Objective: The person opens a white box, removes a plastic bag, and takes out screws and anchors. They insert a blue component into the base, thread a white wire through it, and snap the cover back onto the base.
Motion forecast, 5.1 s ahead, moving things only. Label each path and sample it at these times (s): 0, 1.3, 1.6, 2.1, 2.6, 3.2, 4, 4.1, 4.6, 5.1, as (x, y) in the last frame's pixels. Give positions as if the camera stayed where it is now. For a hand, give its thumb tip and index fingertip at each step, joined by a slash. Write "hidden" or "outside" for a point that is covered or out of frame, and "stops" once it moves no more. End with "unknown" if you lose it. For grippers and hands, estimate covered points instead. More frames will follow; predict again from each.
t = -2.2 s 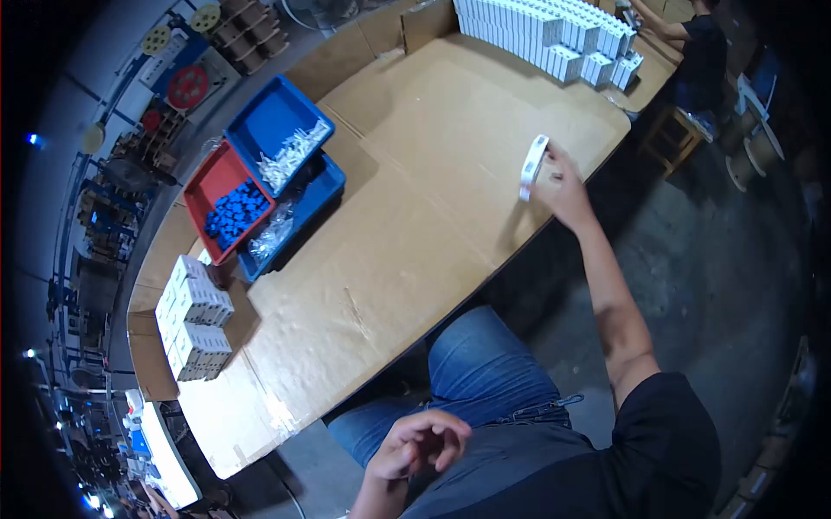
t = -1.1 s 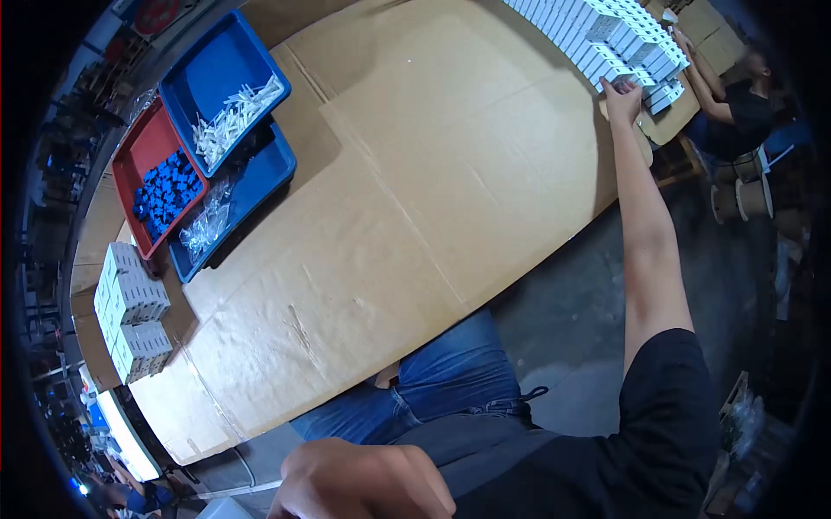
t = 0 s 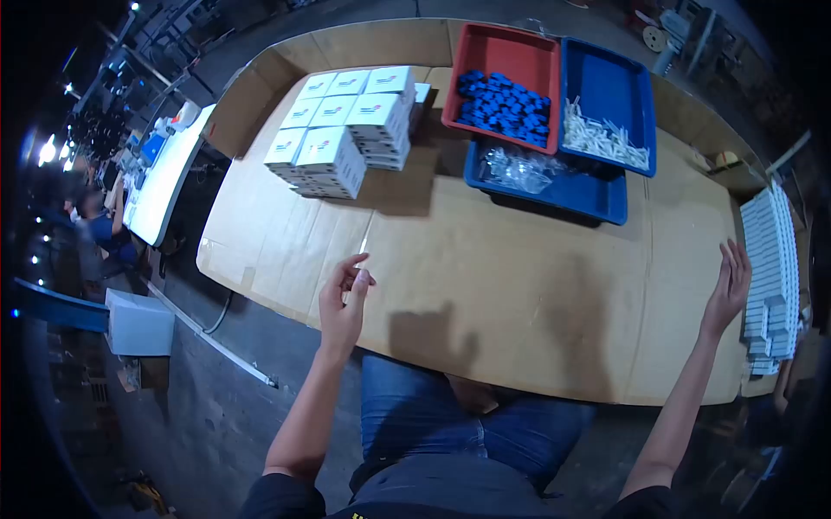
white box base: (421, 97) (405, 84) (405, 81) (392, 8) (666, 330) (505, 410) (495, 399) (496, 391) (491, 383) (477, 372)
white box cover: (421, 90) (403, 82) (404, 79) (392, 5) (661, 347) (514, 417) (503, 408) (503, 400) (498, 391) (485, 378)
left hand: (364, 273)/(366, 257) (364, 249)/(343, 235) (363, 248)/(343, 234) (362, 249)/(338, 233) (370, 263)/(334, 244) (507, 399)/(520, 376) (496, 382)/(515, 386) (492, 377)/(509, 387) (488, 375)/(510, 369) (473, 367)/(491, 346)
right hand: (728, 257)/(736, 243) (412, 91)/(415, 83) (414, 89)/(420, 80) (430, 11)/(414, 1) (664, 345)/(710, 284) (503, 444)/(534, 385) (483, 432)/(515, 383) (487, 429)/(514, 379) (495, 427)/(505, 368) (487, 417)/(490, 360)

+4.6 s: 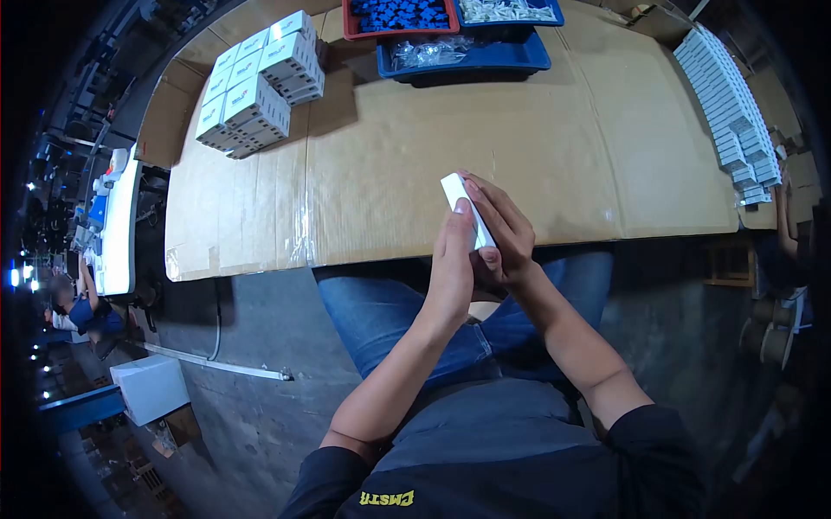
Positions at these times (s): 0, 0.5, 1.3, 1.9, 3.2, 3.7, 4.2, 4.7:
white box base: (462, 209) (445, 209) (452, 216) (450, 221) (449, 228) (450, 237) (476, 247) (436, 219)
white box cover: (473, 211) (455, 209) (463, 213) (460, 219) (461, 225) (468, 233) (492, 244) (451, 216)
left hand: (455, 200)/(481, 202) (440, 208)/(455, 195) (472, 239)/(427, 179) (469, 248)/(426, 174) (461, 259)/(432, 186) (433, 218)/(467, 195) (456, 221)/(499, 223) (442, 214)/(424, 180)
right hand: (486, 247)/(468, 181) (472, 240)/(450, 182) (484, 242)/(468, 205) (466, 237)/(466, 197) (470, 235)/(453, 208) (468, 281)/(480, 215) (487, 293)/(489, 213) (477, 241)/(469, 193)

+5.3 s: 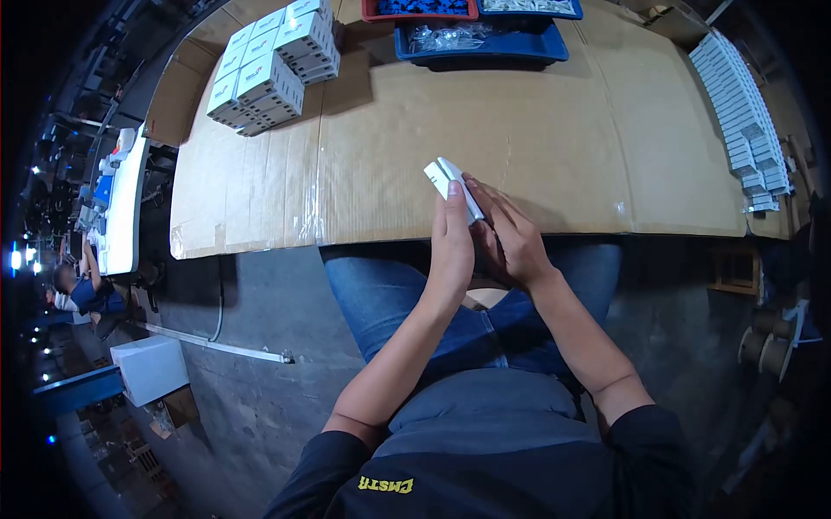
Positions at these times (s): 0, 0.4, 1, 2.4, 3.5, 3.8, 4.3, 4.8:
white box base: (447, 189) (447, 192) (448, 196) (450, 209) (451, 231) (446, 239) (455, 237) (473, 226)
white box cover: (460, 187) (460, 189) (463, 194) (460, 206) (462, 224) (459, 231) (472, 232) (492, 221)
left hand: (445, 185)/(476, 201) (447, 184)/(476, 205) (449, 192)/(476, 206) (468, 234)/(433, 156) (471, 269)/(439, 186) (449, 274)/(431, 197) (462, 271)/(442, 188) (447, 193)/(486, 183)
right hand: (478, 220)/(472, 185) (483, 216)/(474, 186) (486, 223)/(475, 195) (473, 255)/(474, 213) (451, 242)/(456, 201) (461, 256)/(453, 210) (478, 253)/(465, 205) (477, 279)/(502, 191)

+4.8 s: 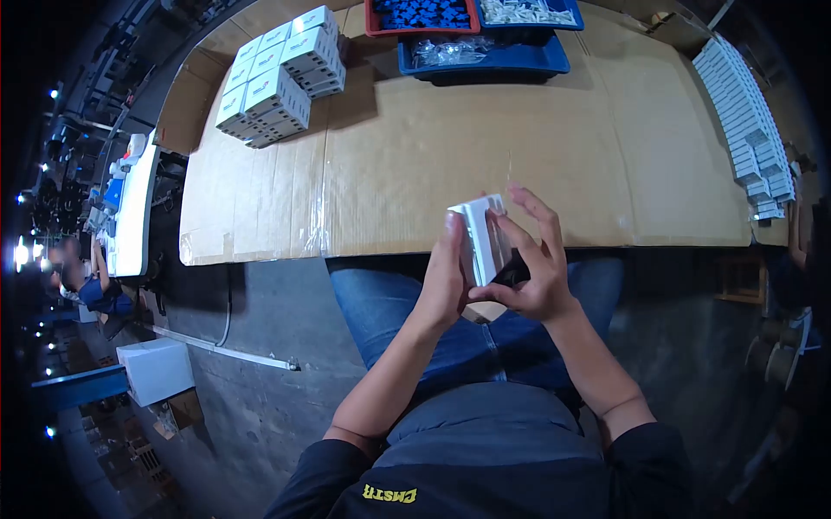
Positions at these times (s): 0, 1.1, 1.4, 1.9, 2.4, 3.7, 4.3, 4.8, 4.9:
white box base: (469, 243) (457, 214) (458, 210) (450, 217) (442, 221) (440, 223) (446, 233) (465, 254) (465, 256)
white box cover: (487, 237) (471, 213) (470, 210) (462, 217) (454, 220) (451, 225) (457, 232) (478, 254) (479, 258)
left hand: (442, 211)/(483, 200) (447, 204)/(475, 202) (455, 205)/(486, 215) (449, 214)/(478, 226) (439, 217)/(468, 233) (437, 232)/(425, 185) (449, 261)/(434, 189) (462, 286)/(449, 191) (458, 293)/(457, 193)
right hand: (472, 295)/(496, 208) (483, 249)/(480, 201) (485, 238)/(480, 203) (480, 241)/(473, 211) (470, 244)/(463, 214) (452, 268)/(459, 220) (468, 271)/(466, 225) (495, 237)/(464, 242) (502, 239)/(469, 243)

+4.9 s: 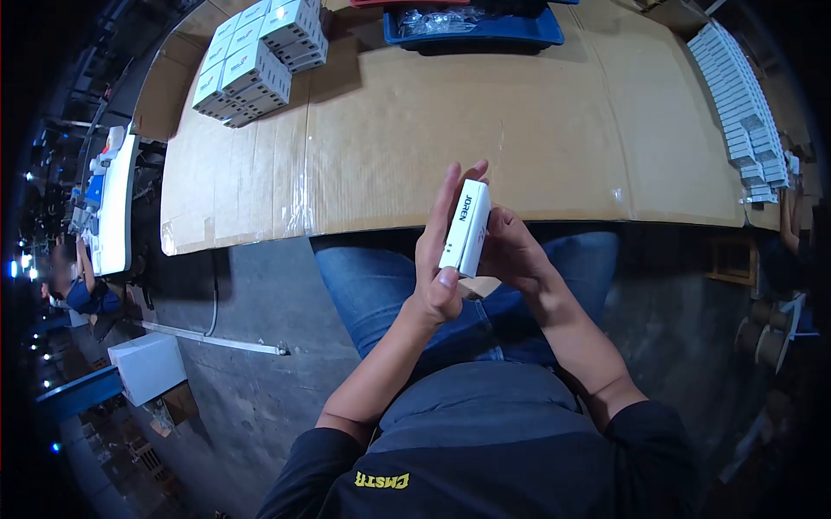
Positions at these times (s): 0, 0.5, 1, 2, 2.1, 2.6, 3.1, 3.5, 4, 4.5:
white box base: (461, 228) (465, 216) (452, 222) (437, 205) (446, 208) (467, 216) (451, 187) (449, 184) (443, 185) (472, 195)
white box cover: (476, 230) (477, 213) (463, 209) (451, 200) (461, 203) (482, 215) (467, 186) (462, 184) (457, 184) (484, 192)
left hand: (459, 268)/(452, 160) (492, 253)/(449, 172) (471, 249)/(440, 183) (413, 188)/(434, 158) (424, 184)/(457, 166) (451, 193)/(493, 196) (451, 188)/(463, 176) (449, 181)/(477, 189) (441, 184)/(465, 183) (491, 234)/(454, 156)
right hand: (500, 210)/(463, 215) (479, 198)/(464, 196) (465, 220)/(448, 201) (462, 258)/(467, 185) (465, 254)/(472, 184) (476, 258)/(476, 185) (487, 210)/(483, 159) (483, 208)/(475, 178) (479, 210)/(468, 180) (483, 190)/(479, 174)

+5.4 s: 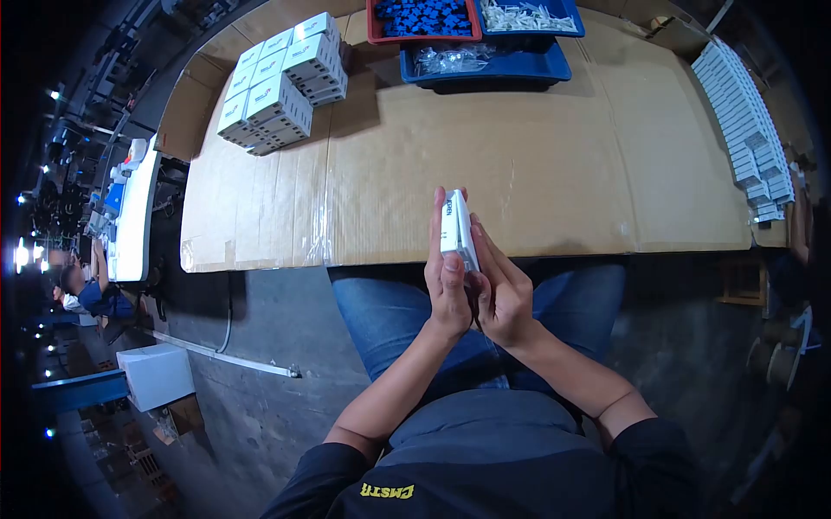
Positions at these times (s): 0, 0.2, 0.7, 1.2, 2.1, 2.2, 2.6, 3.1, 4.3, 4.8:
white box base: (453, 228) (445, 223) (465, 226) (461, 233) (469, 244) (467, 242) (482, 211) (458, 183) stops
white box cover: (465, 230) (459, 224) (473, 219) (475, 231) (487, 246) (490, 244) (564, 180) (526, 181) stops
small clear plastic bag: hidden hidden hidden hidden hidden hidden hidden hidden (534, 57) (524, 72)
left hand: (452, 261)/(436, 192) (452, 253)/(427, 180) (477, 256)/(454, 184) (460, 248)/(457, 195) (457, 217)/(499, 223) (455, 216)/(501, 225) (471, 209)/(461, 174) (443, 212)/(423, 164) (432, 196)/(417, 164) (455, 140)/(444, 122)
right hand: (472, 269)/(477, 225) (485, 252)/(471, 216) (468, 228)/(471, 197) (478, 236)/(467, 212) (479, 286)/(479, 212) (482, 287)/(482, 209) (533, 193)/(568, 160) (521, 210)/(533, 187) (543, 57)/(545, 50) (539, 70)/(539, 58)

